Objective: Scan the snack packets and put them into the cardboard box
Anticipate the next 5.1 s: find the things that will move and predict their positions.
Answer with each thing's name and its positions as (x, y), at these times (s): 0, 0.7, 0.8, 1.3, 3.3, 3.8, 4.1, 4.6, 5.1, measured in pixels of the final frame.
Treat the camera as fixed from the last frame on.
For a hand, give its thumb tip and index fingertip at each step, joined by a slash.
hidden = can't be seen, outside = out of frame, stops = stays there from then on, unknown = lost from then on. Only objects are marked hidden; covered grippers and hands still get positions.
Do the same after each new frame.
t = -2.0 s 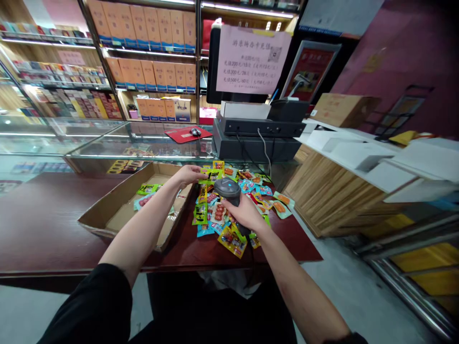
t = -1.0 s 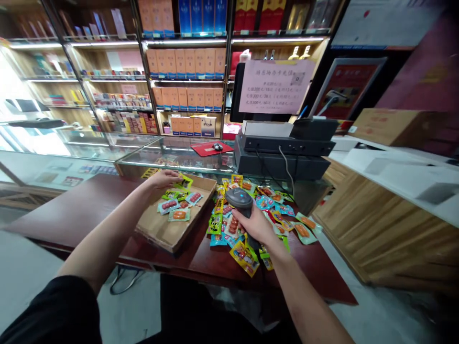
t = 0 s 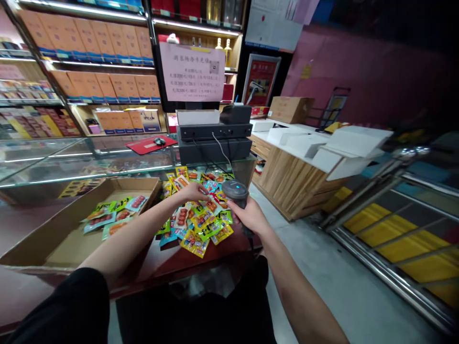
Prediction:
gray handheld barcode scanner: (236, 193) (241, 199) (235, 199) (196, 196) (183, 201) (203, 195) (215, 199) (209, 198) (199, 196)
lime green snack packet: hidden hidden hidden (168, 191) (117, 192) hidden hidden hidden hidden
left hand: (212, 203)/(208, 196) (215, 206)/(213, 197) (208, 199)/(205, 194) (175, 184)/(172, 186) (118, 191)/(114, 189) (166, 187)/(165, 185) (200, 210)/(199, 201) (196, 202)/(191, 200) (187, 195)/(184, 189)
right hand: (228, 202)/(231, 203) (233, 207)/(236, 207) (228, 208)/(231, 205) (189, 208)/(195, 206) (176, 212)/(181, 212) (195, 205)/(201, 204) (210, 207)/(214, 206) (204, 204)/(207, 205) (196, 204)/(198, 201)

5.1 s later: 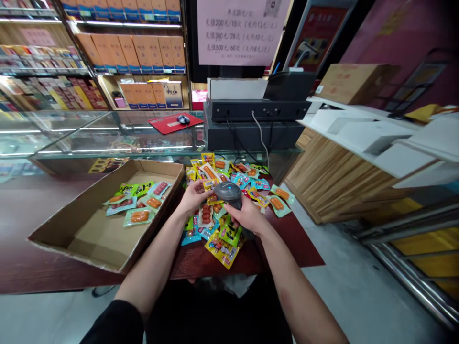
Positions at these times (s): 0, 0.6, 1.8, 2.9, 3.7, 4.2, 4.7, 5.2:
gray handheld barcode scanner: (229, 195) (223, 189) (212, 186) (247, 160) (234, 159) (231, 162) stops
small yellow snack packet: (214, 197) (209, 189) hidden hidden hidden hidden hidden hidden
lime green snack packet: hidden hidden hidden (231, 195) (210, 147) (211, 153) (197, 159) hidden
left hand: (216, 191)/(211, 183) (213, 188)/(207, 181) (135, 180)/(127, 172) (232, 200)/(228, 197) (214, 152)/(209, 151) (212, 157)/(209, 155) (200, 160)/(193, 159) (104, 186)/(88, 183)
right hand: (225, 205)/(227, 200) (219, 202)/(221, 197) (205, 199)/(210, 197) (244, 171)/(245, 163) (230, 170)/(226, 161) (227, 172)/(225, 164) (227, 173)/(224, 163) (224, 178)/(226, 180)

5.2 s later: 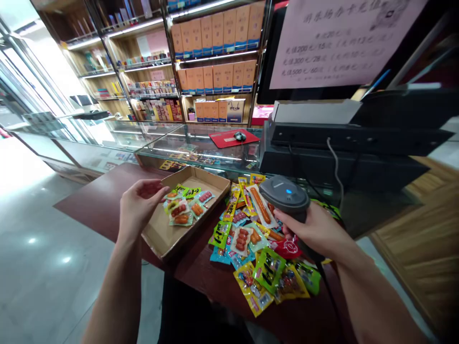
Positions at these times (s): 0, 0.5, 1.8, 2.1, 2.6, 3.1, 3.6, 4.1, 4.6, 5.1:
gray handheld barcode scanner: (285, 198) (308, 193) (383, 191) (372, 192) (299, 198) (292, 197) (293, 198) (291, 205) (336, 247) (348, 319)
red curved sausage packet: (288, 247) (288, 247) (290, 245) (286, 230) (254, 184) (253, 185) (253, 187) (163, 184) (156, 212) (156, 212)
left hand: (171, 188)/(162, 182) (237, 204)/(230, 199) (287, 259)/(290, 242) (281, 223)/(284, 227) (256, 185)/(250, 184) (255, 178)/(249, 182) (254, 180)/(248, 184) (165, 189)/(157, 190) (246, 230)/(242, 225) (273, 263)/(263, 246)
right hand: (274, 212)/(275, 213) (296, 209)/(294, 201) (354, 205)/(354, 193) (349, 208)/(345, 198) (291, 213)/(287, 193) (283, 210)/(279, 194) (286, 211)/(282, 195) (280, 220)/(279, 209) (313, 260)/(320, 266) (326, 323)/(332, 324)

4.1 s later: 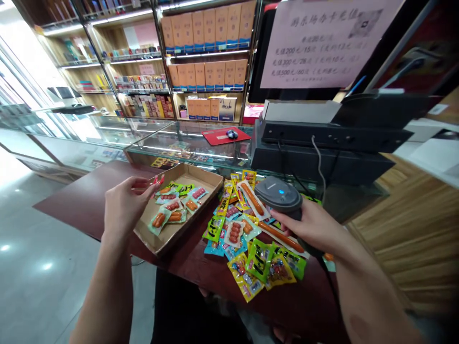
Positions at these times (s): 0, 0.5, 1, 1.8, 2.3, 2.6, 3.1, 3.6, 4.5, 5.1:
gray handheld barcode scanner: (280, 197) (318, 233) (328, 295) (307, 302) (298, 276) (293, 232) (287, 219) (271, 212) (280, 214) (292, 220)
red curved sausage packet: (156, 181) (149, 210) stops
lime green snack packet: (259, 260) (259, 260) (259, 260) (265, 258) (273, 226) (271, 197) (267, 191) (221, 177) hidden hidden
left hand: (158, 185)/(150, 186) (238, 222)/(235, 218) (263, 253)/(255, 237) (265, 269)/(256, 253) (267, 225)/(259, 221) (270, 200)/(263, 193) (267, 193)/(260, 187) (221, 179)/(212, 175) (252, 220)/(248, 212) (248, 237)/(253, 220)
right hand: (270, 211)/(269, 201) (299, 245)/(304, 251) (309, 301)/(314, 301) (294, 312)/(297, 295) (282, 288)/(286, 274) (280, 243)/(283, 233) (273, 230)/(277, 228) (257, 222)/(260, 220) (266, 223)/(270, 224) (280, 230)/(283, 228)

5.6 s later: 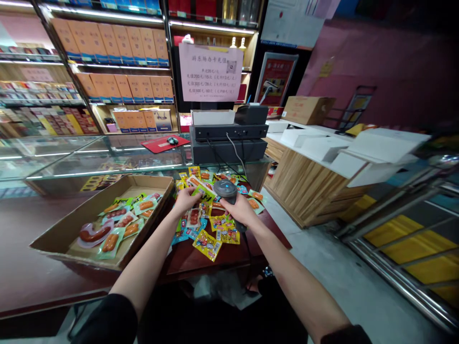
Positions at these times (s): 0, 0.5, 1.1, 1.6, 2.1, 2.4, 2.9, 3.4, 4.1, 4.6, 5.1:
gray handheld barcode scanner: (226, 191) (217, 196) (217, 198) (217, 197) (214, 194) (211, 192) (216, 189) (219, 197) (218, 210) (218, 194) (216, 195)
lime green snack packet: (200, 192) (202, 188) (204, 189) (204, 190) (108, 195) hidden hidden hidden hidden hidden hidden
small yellow snack packet: hidden hidden hidden hidden hidden hidden hidden hidden (202, 197) (197, 189) (196, 186)
left hand: (204, 194)/(203, 193) (207, 190)/(202, 186) (211, 193)/(206, 188) (210, 195)/(206, 188) (112, 197)/(100, 198) (92, 208)/(81, 208) (166, 197)/(159, 192) (198, 220)/(196, 211) (201, 197)/(199, 197) (203, 188)/(202, 184) (201, 188)/(198, 185)
right hand: (221, 200)/(223, 201) (213, 205)/(215, 202) (212, 208)/(214, 206) (213, 207)/(215, 204) (207, 203)/(212, 205) (203, 202)/(207, 205) (209, 199)/(212, 201) (211, 205)/(214, 207) (212, 219)/(214, 220) (212, 203)/(215, 203) (212, 205)/(213, 202)

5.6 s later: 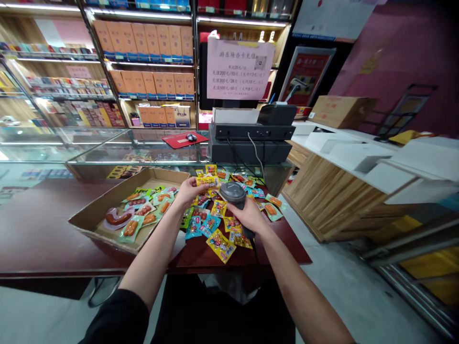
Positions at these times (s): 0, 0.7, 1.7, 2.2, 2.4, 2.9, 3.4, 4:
gray handheld barcode scanner: (233, 195) (232, 192) (255, 198) (247, 202) (241, 204) (232, 203) (233, 202) (209, 198)
small yellow snack packet: (219, 208) (219, 208) (222, 207) (216, 200) (211, 190) (213, 190) (215, 190) (160, 181)
left hand: (212, 185)/(208, 182) (188, 182)/(180, 176) (221, 210)/(224, 200) (216, 201)/(215, 197) (216, 193)/(210, 188) (214, 190)/(209, 188) (215, 190)/(209, 187) (161, 181)/(154, 179)
right hand: (227, 204)/(230, 205) (225, 203)/(229, 203) (248, 207)/(252, 211) (241, 210)/(242, 210) (235, 213)/(236, 211) (227, 213)/(229, 210) (228, 212)/(230, 210) (202, 208)/(206, 204)

